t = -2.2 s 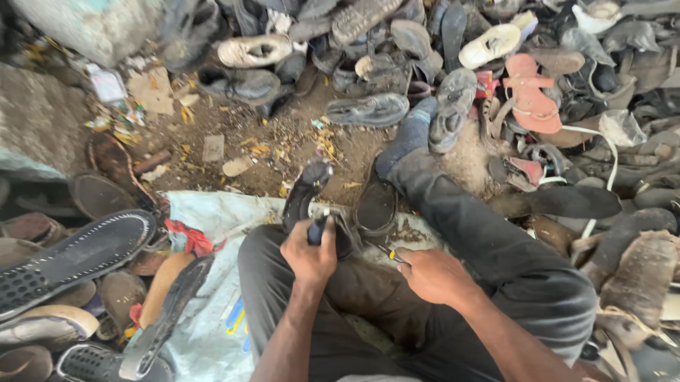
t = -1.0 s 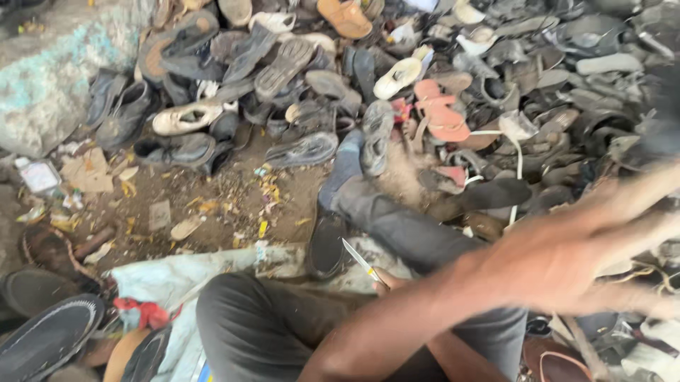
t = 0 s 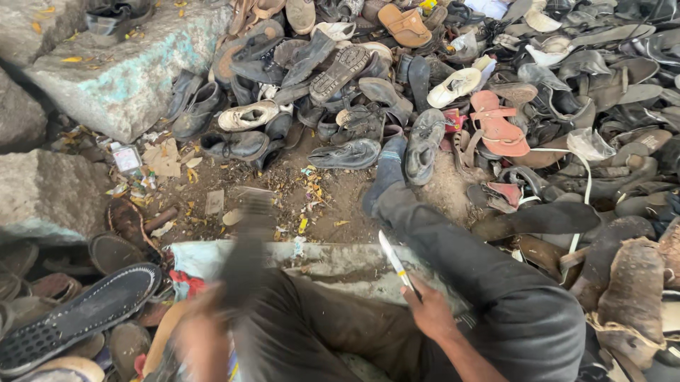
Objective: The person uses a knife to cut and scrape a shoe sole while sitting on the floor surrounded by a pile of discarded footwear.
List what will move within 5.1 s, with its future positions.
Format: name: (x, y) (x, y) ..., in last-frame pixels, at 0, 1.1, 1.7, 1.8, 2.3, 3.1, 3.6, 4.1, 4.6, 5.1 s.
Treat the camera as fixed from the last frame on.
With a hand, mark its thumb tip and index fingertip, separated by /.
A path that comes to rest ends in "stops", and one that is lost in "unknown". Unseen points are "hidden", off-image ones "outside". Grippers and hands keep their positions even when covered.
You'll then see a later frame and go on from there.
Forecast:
knife with yellow-banded handle: (399, 271) (386, 277) (398, 269) (395, 277) (359, 243) (367, 264) (362, 265) (357, 283) (361, 290) (394, 297)
dusty grey lace-up shoe: (424, 145) (375, 167) (352, 229) (351, 227) (349, 227) (348, 230) (349, 229) (352, 232) (358, 236) (375, 246)
left hand: (214, 308)/(212, 279) (361, 215)/(357, 206) (348, 252)/(348, 247) (351, 250)/(351, 243) (347, 250)/(349, 248) (344, 247)/(344, 245) (347, 246)/(344, 244) (348, 247)/(344, 244) (355, 256)/(356, 251) (393, 277)/(395, 270)
right hand: (403, 290)/(408, 275) (391, 296)/(394, 290) (405, 292)/(408, 277) (401, 294)/(402, 280) (368, 259)/(366, 241) (373, 282)/(376, 260) (364, 274)/(364, 275) (357, 291)/(355, 295) (358, 300)/(357, 301) (392, 315)/(392, 311)

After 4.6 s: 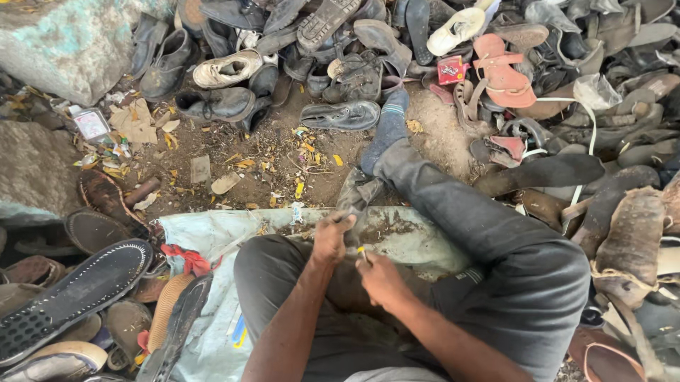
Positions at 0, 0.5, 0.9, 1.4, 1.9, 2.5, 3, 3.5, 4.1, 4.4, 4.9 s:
knife with yellow-banded handle: (361, 250) (395, 256) (389, 253) (389, 272) (380, 263) (385, 270) (406, 248) (401, 242) (396, 232) (386, 243) (376, 242)
dusty grey lace-up shoe: (356, 197) (374, 207) (370, 202) (376, 207) (375, 207) (372, 203) (353, 192) (347, 191) (345, 190) stops
left hand: (352, 217)/(353, 212) (393, 237)/(394, 229) (388, 227)/(390, 220) (379, 218)/(381, 214) (370, 213)/(376, 212) (374, 244)/(374, 241) (385, 220)/(392, 213) (391, 205)/(388, 199) (385, 199)/(382, 194) (378, 194)/(377, 190) (361, 189)/(361, 185)
right hand: (358, 261)/(357, 262) (393, 273)/(393, 269) (386, 269)/(388, 276) (386, 280)/(392, 270) (375, 282)/(376, 281) (386, 282)/(381, 282) (409, 262)/(407, 260) (405, 254)/(406, 249) (395, 241)/(398, 238) (388, 253)/(389, 244) (381, 259)/(382, 250)

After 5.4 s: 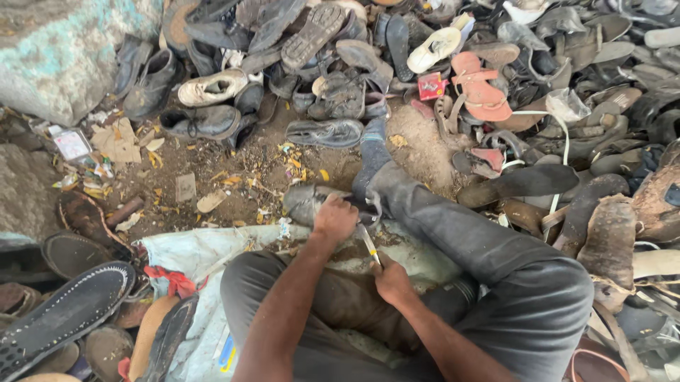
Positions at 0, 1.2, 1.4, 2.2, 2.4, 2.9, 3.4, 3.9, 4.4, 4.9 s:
knife with yellow-banded handle: (371, 248) (362, 244) (361, 266) (346, 285) (350, 281) (378, 261) (372, 249) (367, 263) (362, 270) (347, 265)
dusty grey lace-up shoe: (319, 207) (326, 227) (328, 226) (333, 220) (338, 213) (347, 190) (351, 197) (352, 207) (352, 212) (346, 218)
left hand: (353, 215)/(350, 215) (355, 207)/(355, 208) (351, 203)/(350, 210) (339, 251)/(325, 237) (334, 238)/(326, 237) (361, 208)/(354, 217) (361, 216)/(351, 229) (354, 217)/(351, 231) (348, 214)/(345, 221) (339, 213)/(334, 218)
right hand: (374, 263)/(376, 254) (364, 257)/(365, 250) (366, 277)/(366, 271) (350, 297)/(348, 282) (354, 292)/(353, 280) (379, 274)/(382, 266) (373, 257)/(375, 251) (369, 276)/(369, 274) (358, 285)/(360, 283) (336, 278)/(336, 276)

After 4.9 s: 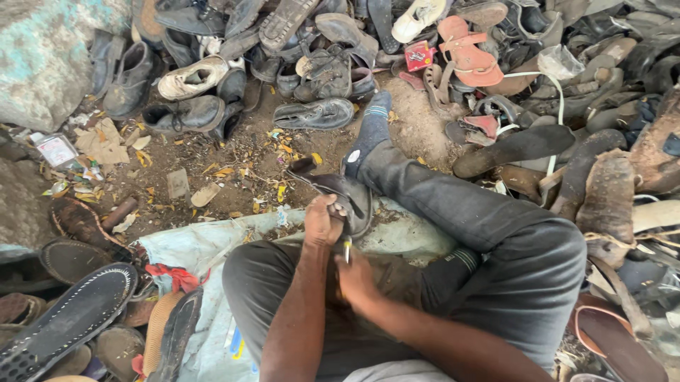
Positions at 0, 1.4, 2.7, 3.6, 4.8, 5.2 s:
knife with yellow-banded handle: (347, 246) (358, 206) (343, 208) (349, 224) (379, 224) (376, 234)
dusty grey lace-up shoe: (342, 199) (311, 199) (309, 196) (304, 198) (233, 219) (302, 216)
left hand: (335, 195)/(330, 201) (331, 182)/(319, 182) (329, 187)/(322, 194) (319, 185)/(314, 192) (237, 187)/(237, 194) (336, 200)/(326, 183)
right hand: (337, 260)/(337, 258) (365, 222)/(366, 211) (348, 220)/(348, 216) (355, 236)/(351, 223) (391, 242)/(388, 226) (383, 245)/(384, 242)

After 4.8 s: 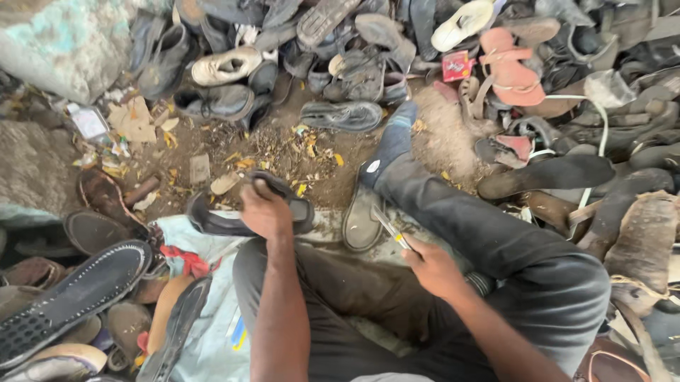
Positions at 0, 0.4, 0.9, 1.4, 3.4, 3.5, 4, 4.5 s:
knife with yellow-banded handle: (395, 235) (391, 243) (385, 230) (381, 228) (389, 221) (384, 225) (372, 245) (369, 246)
dusty grey lace-up shoe: (251, 210) (318, 215) (315, 214) (324, 203) hidden hidden hidden hidden
grey-brown shoe sole: (363, 218) (363, 218) (363, 218) (363, 218) (196, 219) (10, 255) hidden hidden
left hand: (258, 180)/(258, 186) (354, 203)/(346, 185) (375, 232)/(351, 185) (347, 210)/(355, 173) (193, 273)/(182, 252) (90, 288)/(83, 271) (327, 153)/(319, 138) (306, 152)/(296, 148)
right hand: (405, 255)/(404, 237) (396, 255)/(397, 252) (396, 244)/(388, 235) (388, 242)/(383, 235) (394, 241)/(396, 223) (388, 243)/(391, 225) (380, 265)/(379, 249) (374, 262)/(376, 246)

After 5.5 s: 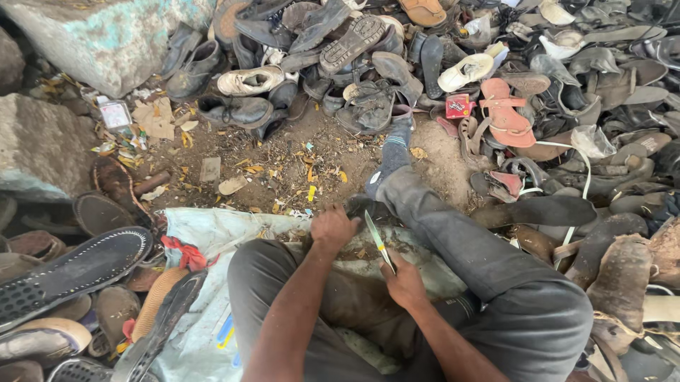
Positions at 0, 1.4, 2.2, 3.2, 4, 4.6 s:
knife with yellow-banded handle: (379, 245) (364, 211) (382, 241) (386, 250) (383, 239) (386, 243)
dusty black leather shoe: (356, 212) (349, 220) stops
left hand: (351, 218)/(334, 203) (349, 225)/(342, 224) stops
right hand: (382, 263)/(385, 250) (373, 226)/(368, 204) (399, 268)/(392, 241) (402, 276)/(393, 240) (394, 259)/(390, 241) (397, 257)/(393, 250)

